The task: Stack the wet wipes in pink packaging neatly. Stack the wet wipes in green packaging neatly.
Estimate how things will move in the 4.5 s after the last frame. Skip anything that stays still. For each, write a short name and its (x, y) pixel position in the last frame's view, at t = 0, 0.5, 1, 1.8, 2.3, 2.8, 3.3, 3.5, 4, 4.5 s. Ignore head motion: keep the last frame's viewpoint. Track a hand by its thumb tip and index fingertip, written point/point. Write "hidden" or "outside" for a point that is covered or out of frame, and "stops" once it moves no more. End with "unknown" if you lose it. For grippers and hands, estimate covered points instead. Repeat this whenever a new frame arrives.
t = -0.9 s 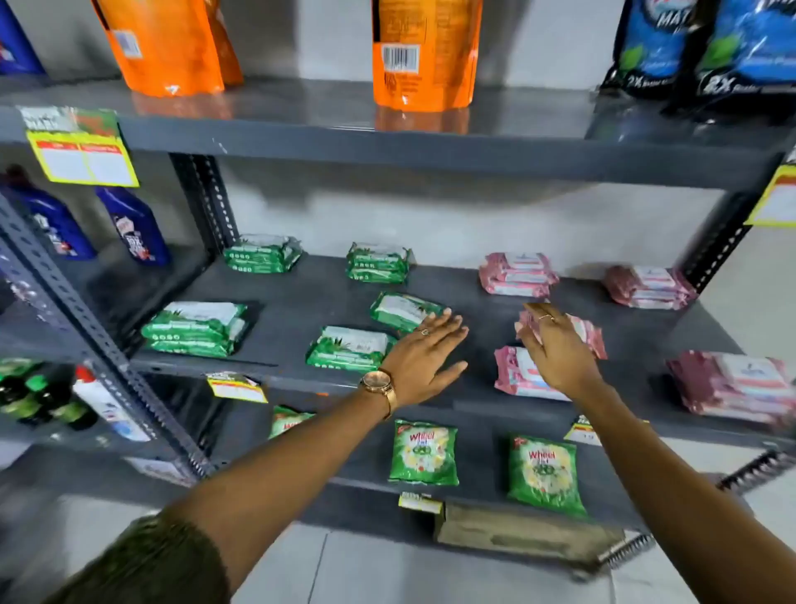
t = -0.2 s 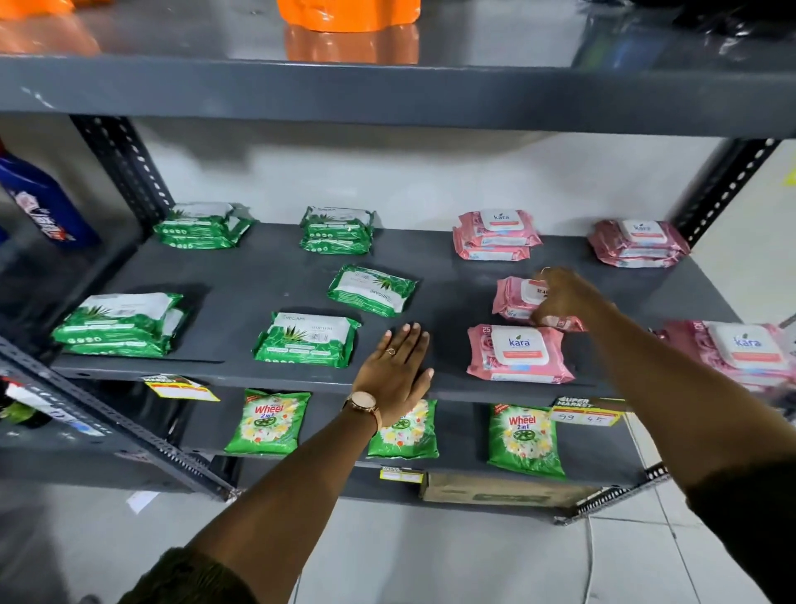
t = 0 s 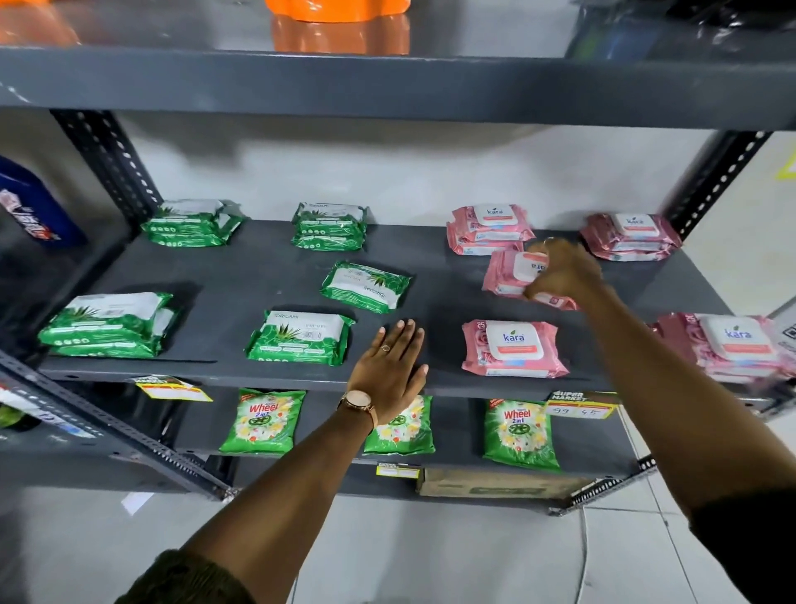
pink Kara wet wipes pack: (529, 276) (520, 325) (527, 329) (516, 329) (508, 329) (517, 333) stops
green wet wipes pack: (366, 285) (366, 285) (366, 285) (366, 285) (366, 285) (370, 286) (332, 293) (306, 321) (310, 335) (307, 334)
left hand: (424, 365)/(418, 327) (422, 364)/(416, 329) (422, 365)/(417, 329) (422, 365)/(416, 330) (417, 336)/(413, 327) (364, 308)/(382, 264) (330, 319)/(347, 275) (308, 353)/(324, 299) (317, 293)/(271, 255) (289, 364)/(310, 321)
right hand: (522, 301)/(533, 256) (523, 357)/(517, 299) (538, 306)/(562, 298) (516, 359)/(515, 300) (479, 322)/(496, 279) (388, 353)/(413, 325) stops

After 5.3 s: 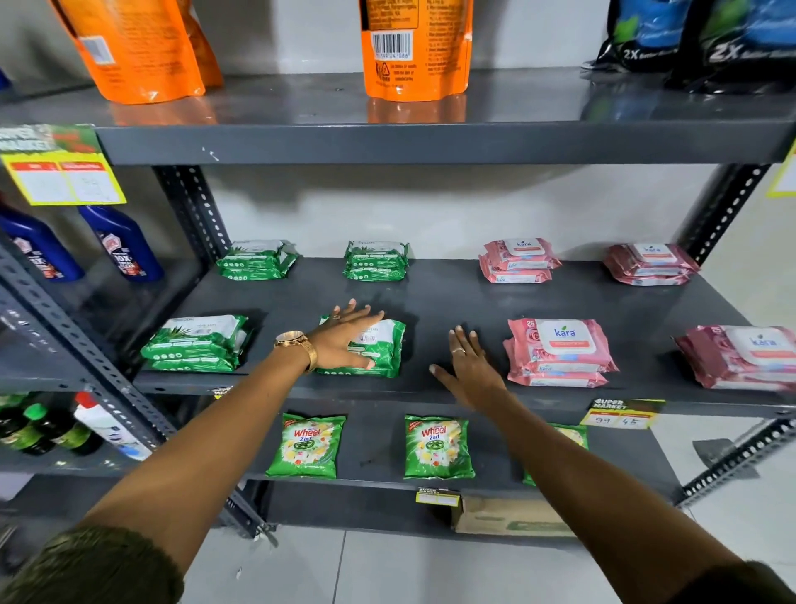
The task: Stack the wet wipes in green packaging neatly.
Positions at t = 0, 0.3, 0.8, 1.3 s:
left hand: (371, 361)/(378, 313) (382, 335)/(368, 304) (385, 334)/(366, 312) (387, 332)/(361, 308)
right hand: (432, 366)/(452, 332) (508, 320)/(525, 298) (541, 331)/(565, 311) (539, 328)/(567, 305)

